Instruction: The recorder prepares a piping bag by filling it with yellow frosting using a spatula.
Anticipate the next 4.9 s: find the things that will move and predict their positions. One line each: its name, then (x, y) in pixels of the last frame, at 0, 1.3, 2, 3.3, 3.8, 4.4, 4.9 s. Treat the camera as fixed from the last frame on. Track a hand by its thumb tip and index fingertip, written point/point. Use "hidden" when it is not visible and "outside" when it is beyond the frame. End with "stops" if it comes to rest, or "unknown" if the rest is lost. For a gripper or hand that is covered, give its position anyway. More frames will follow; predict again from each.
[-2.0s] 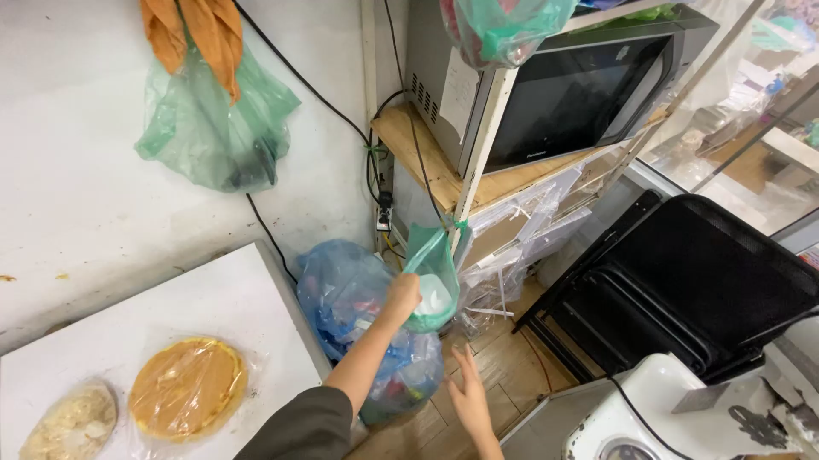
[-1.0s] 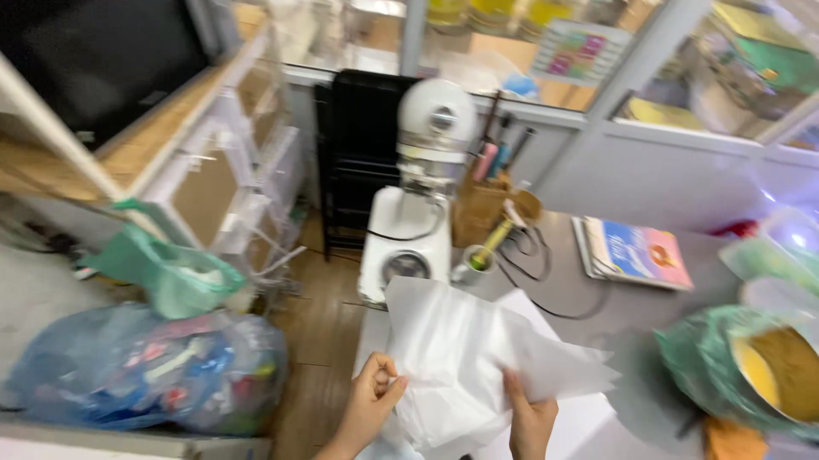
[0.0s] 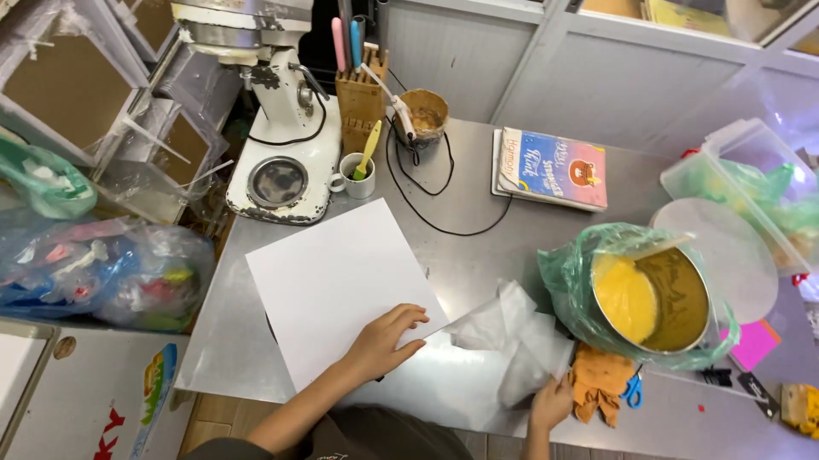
translucent piping bag: hidden (493, 399) (471, 383) (373, 449) outside outside outside
clear plastic cup: hidden hidden (680, 309) (631, 366) (602, 369) (565, 372) (492, 372)
thin yellow-handled brush: hidden hidden hidden hidden hidden (613, 381) (461, 345)
white square cake board: (343, 291) (382, 326) stops
left hand: (423, 343)/(423, 320) (461, 346)/(462, 357) (449, 368)/(450, 364) (329, 438)/(335, 450) (366, 457)/outside (433, 441)/(438, 427) (399, 446)/(383, 446)
right hand: (554, 375)/(564, 372) (526, 446)/(546, 376) (528, 365)/(537, 334) (645, 305)/(647, 298) unknown

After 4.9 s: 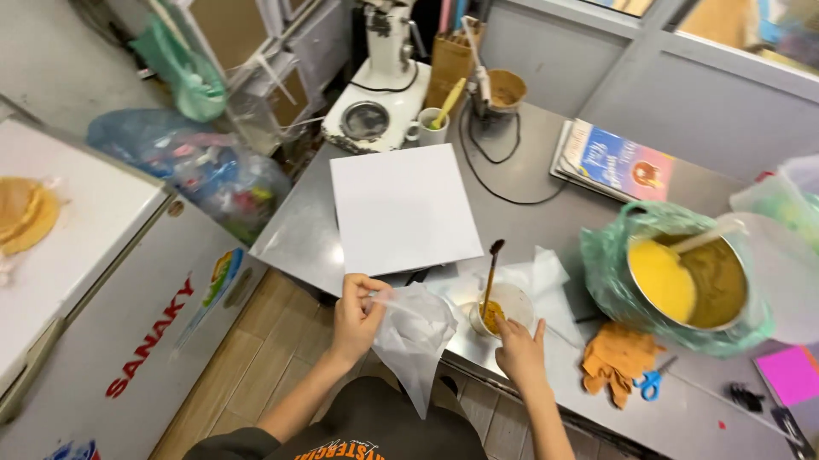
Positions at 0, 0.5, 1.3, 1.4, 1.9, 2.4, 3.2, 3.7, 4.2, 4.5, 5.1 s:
translucent piping bag: (415, 337) (399, 340) (398, 348) (401, 346) (407, 333) (425, 332) (525, 391) (456, 408) (490, 413) (515, 416) (521, 372)
clear plastic cup: (503, 313) (509, 339) (509, 339) (509, 339) (509, 339) (509, 339) (509, 339) (509, 339) (509, 339) (509, 339) hidden
thin yellow-handled brush: (490, 281) (508, 276) (508, 257) stops
yellow rubber band: hidden hidden hidden hidden hidden (557, 387) (579, 444) stops
left hand: (384, 294)/(372, 286) (378, 306)/(370, 297) (382, 313)/(362, 327) (385, 310)/(366, 321) (399, 306)/(379, 311) (424, 304)/(405, 303) (504, 335)/(484, 338) (416, 355)/(398, 370) (468, 354)/(449, 360) (507, 347)/(489, 349) (516, 333)/(500, 317)
right hand: (505, 348)/(498, 315) (495, 286)/(504, 290) (548, 286)/(552, 279) (507, 325)/(505, 323) (505, 331)/(507, 332) (556, 385)/(558, 395) (620, 420)/(613, 415) (494, 334)/(492, 324) (564, 353)/(560, 351) (560, 402)/(566, 403) (546, 354)/(554, 343)

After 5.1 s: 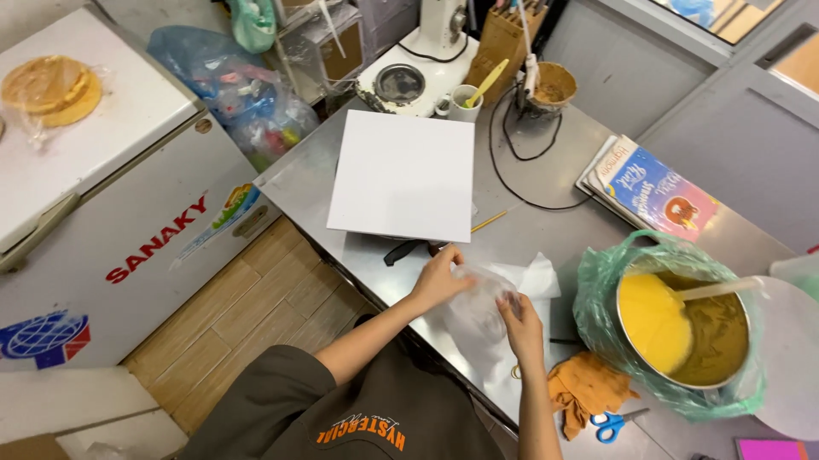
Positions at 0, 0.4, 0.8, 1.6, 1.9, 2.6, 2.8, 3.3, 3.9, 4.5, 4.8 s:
translucent piping bag: (477, 317) (478, 308) (488, 290) (488, 324) (490, 329) (484, 289) (484, 285) (484, 283) (454, 337) (451, 324) (449, 324)
clear plastic cup: hidden hidden hidden hidden hidden (479, 281) (479, 285) (480, 283) (452, 335) (452, 322) (452, 321)
left hand: (471, 277)/(457, 263) (485, 328)/(492, 326) (508, 274)/(527, 258) (484, 347)/(487, 293) (488, 322)/(486, 311) (470, 306)/(481, 253) (472, 308)/(477, 253) (474, 311)/(468, 269) (457, 291)/(448, 301) (463, 310)/(456, 307) (438, 343)/(442, 334)
right hand: (501, 300)/(511, 292) (518, 288)/(515, 289) (435, 330)/(439, 321) (530, 348)/(530, 350) (547, 312)/(541, 313) (517, 275)/(510, 278) (514, 274)/(504, 277) (494, 281)/(497, 273) (468, 319)/(467, 320) (466, 312)/(462, 310) (474, 297)/(473, 309)

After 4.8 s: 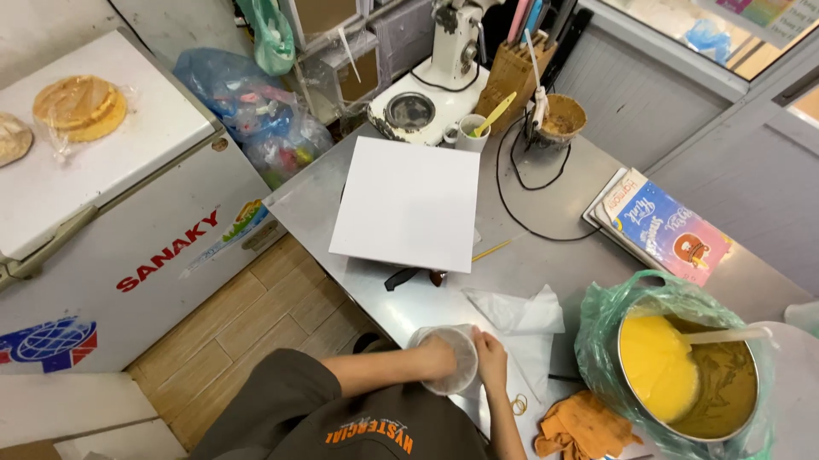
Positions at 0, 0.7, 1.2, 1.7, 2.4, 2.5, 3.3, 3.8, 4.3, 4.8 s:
translucent piping bag: (447, 360) (458, 365) (454, 368) (448, 372) (492, 367) (488, 374) (461, 325) (514, 324) (509, 322) (551, 353)
clear plastic cup: (448, 360) (450, 374) (450, 374) (450, 374) (474, 361) (477, 367) (459, 326) (510, 322) (503, 319) (545, 351)
white spatula: (722, 336) (722, 336) (722, 336) (722, 336) (722, 336) (722, 336) (711, 338) (679, 371) (654, 374) (710, 428)
left hand: (434, 379)/(439, 369) (444, 378)/(448, 369) (475, 351)/(481, 339) (459, 342)/(469, 333) (430, 349)/(462, 309) (436, 385)/(469, 321) (433, 360)/(462, 317) (501, 368)/(535, 327) (514, 370)/(538, 335) (531, 369)/(536, 311)
right hand: (474, 334)/(472, 347) (486, 329)/(488, 342) (477, 360)/(495, 332) (482, 355)/(486, 347) (544, 359)/(544, 343) (552, 358)/(550, 342) (713, 347)/(748, 330) (699, 387)/(698, 395) (673, 385)/(672, 400) outside

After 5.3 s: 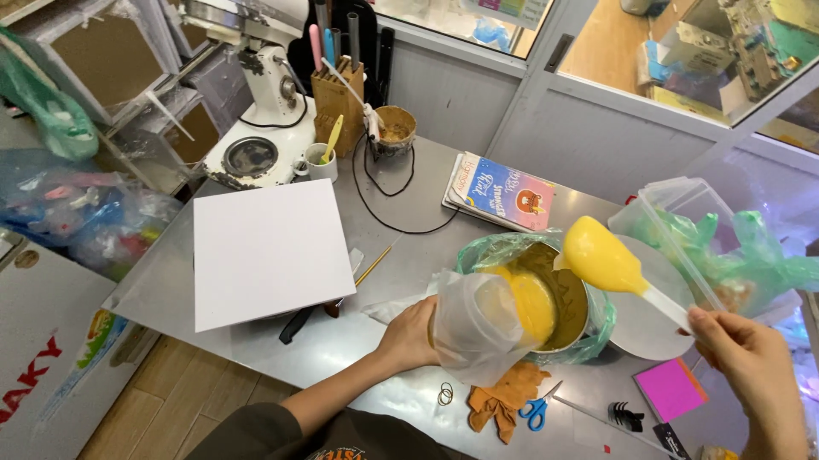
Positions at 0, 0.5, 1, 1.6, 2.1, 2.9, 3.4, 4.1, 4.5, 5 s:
translucent piping bag: (480, 323) (478, 311) (474, 319) (457, 319) (437, 305) (414, 343) (400, 337) (459, 319) (493, 301) (486, 317)
clear plastic cup: (476, 323) (471, 311) (468, 319) (453, 319) (433, 306) (413, 344) (399, 337) (456, 320) (488, 301) (482, 317)
white spatula: (633, 284) (608, 275) (618, 285) (481, 342) (548, 337) (526, 298) (521, 294) (621, 292) (639, 281) (687, 296)
left hand: (458, 362)/(442, 295) (462, 342)/(446, 278) (457, 344)/(446, 284) (450, 346)/(438, 290) (436, 335)/(422, 282) (405, 351)/(399, 308) (385, 341)/(377, 298) (438, 340)/(426, 294) (464, 331)/(453, 271) (471, 342)/(469, 280)
right hand: (694, 317)/(685, 336) (681, 316)/(682, 319) (693, 335)/(706, 332) (527, 361)/(520, 353) (634, 376)/(646, 374) (541, 297)/(548, 298) (544, 301)/(545, 314) (677, 344)/(670, 345) (711, 357)/(714, 361) (743, 388)/(735, 384)

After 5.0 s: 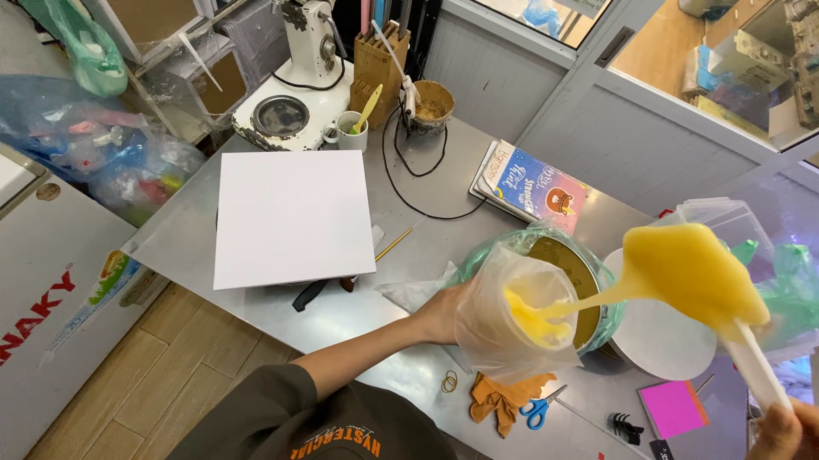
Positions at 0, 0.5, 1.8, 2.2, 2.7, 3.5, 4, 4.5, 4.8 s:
translucent piping bag: (517, 314) (504, 312) (442, 287) (438, 287) (463, 291) (528, 293) (512, 298) (494, 295) (484, 292)
clear plastic cup: (514, 314) (500, 312) (440, 286) (436, 287) (460, 291) (524, 293) (509, 299) (491, 296) (482, 292)
white spatula: (723, 319) (557, 325) (545, 291) (530, 287) (608, 305) (689, 278) (624, 295) (586, 305) (629, 319)
left hand: (498, 337)/(502, 274) (483, 341)/(495, 293) (443, 319)/(441, 267) (444, 317)/(439, 260) (453, 319)/(444, 254) (506, 325)/(497, 262) (497, 329)/(501, 274) (480, 321)/(482, 273) (476, 313)/(469, 255)
right hand: (769, 421)/(759, 415) (615, 376)/(612, 351) (560, 302)/(563, 305) (550, 295)/(546, 305) (641, 343)/(627, 346) (739, 361)/(753, 354) (704, 361)/(717, 360) (675, 359)/(645, 327) (705, 377)/(694, 342)

